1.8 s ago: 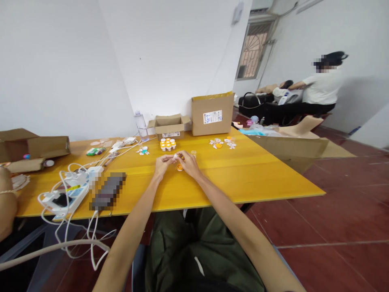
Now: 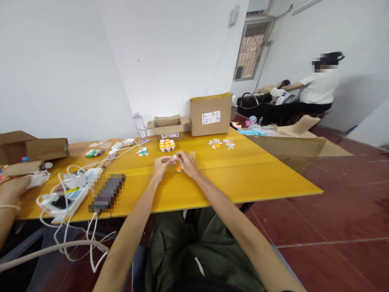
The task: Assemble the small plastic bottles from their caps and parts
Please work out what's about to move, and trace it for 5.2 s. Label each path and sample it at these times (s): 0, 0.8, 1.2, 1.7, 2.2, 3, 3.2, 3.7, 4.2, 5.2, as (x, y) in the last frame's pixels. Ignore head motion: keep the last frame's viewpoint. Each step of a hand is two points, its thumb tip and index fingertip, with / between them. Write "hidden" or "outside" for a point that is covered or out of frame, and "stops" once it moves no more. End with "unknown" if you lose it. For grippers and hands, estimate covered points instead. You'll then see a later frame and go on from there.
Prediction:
left hand: (176, 160)/(173, 159) (176, 160)/(173, 159) (175, 161)/(172, 159) (175, 161)/(172, 159) (176, 161)/(172, 160) (176, 161)/(173, 160) (176, 161)/(173, 159) (176, 161)/(173, 160) (177, 161)/(174, 160) (182, 171)/(180, 164)

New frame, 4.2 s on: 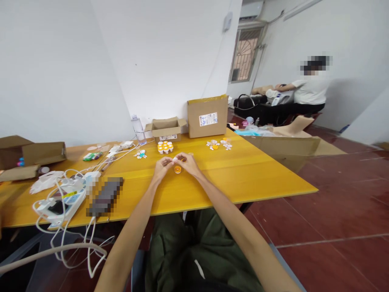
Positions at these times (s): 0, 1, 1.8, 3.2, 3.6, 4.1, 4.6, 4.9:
left hand: (176, 163)/(172, 162) (181, 173)/(179, 166) (182, 171)/(177, 171) stops
right hand: (172, 160)/(173, 160) (176, 164)/(175, 164) stops

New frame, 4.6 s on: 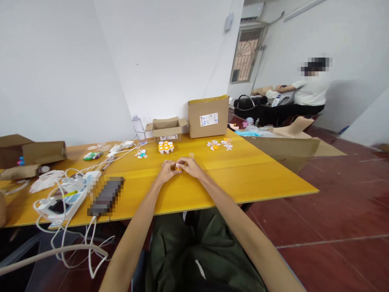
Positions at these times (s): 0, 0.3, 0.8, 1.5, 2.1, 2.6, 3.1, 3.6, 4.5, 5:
clear plastic bottle cap: (191, 156) (191, 156) (191, 156) (191, 157) (183, 158) (179, 164) stops
left hand: (183, 171)/(178, 172) (183, 171)/(178, 171) (181, 172)/(179, 171) (181, 172)/(180, 169) (180, 172)/(179, 167) (181, 171)/(179, 168) (180, 171)/(179, 167) (180, 170)/(179, 166) (178, 164)/(176, 161) (177, 161)/(177, 160)
right hand: (176, 166)/(175, 168) (175, 167)/(175, 167) (175, 166)/(175, 168) (189, 159)/(185, 153) (181, 157)/(179, 155) (176, 165)/(173, 162) (175, 166)/(173, 165) (176, 166)/(175, 165) (176, 166)/(178, 163) (175, 165)/(178, 163)

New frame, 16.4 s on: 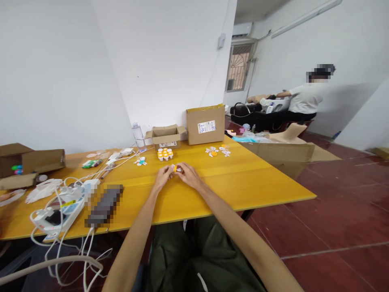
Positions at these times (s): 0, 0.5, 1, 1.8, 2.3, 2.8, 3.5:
left hand: (175, 165)/(173, 174) (176, 169)/(176, 170) (175, 172)/(176, 166) (176, 169)/(176, 169) (173, 167)/(174, 166) stops

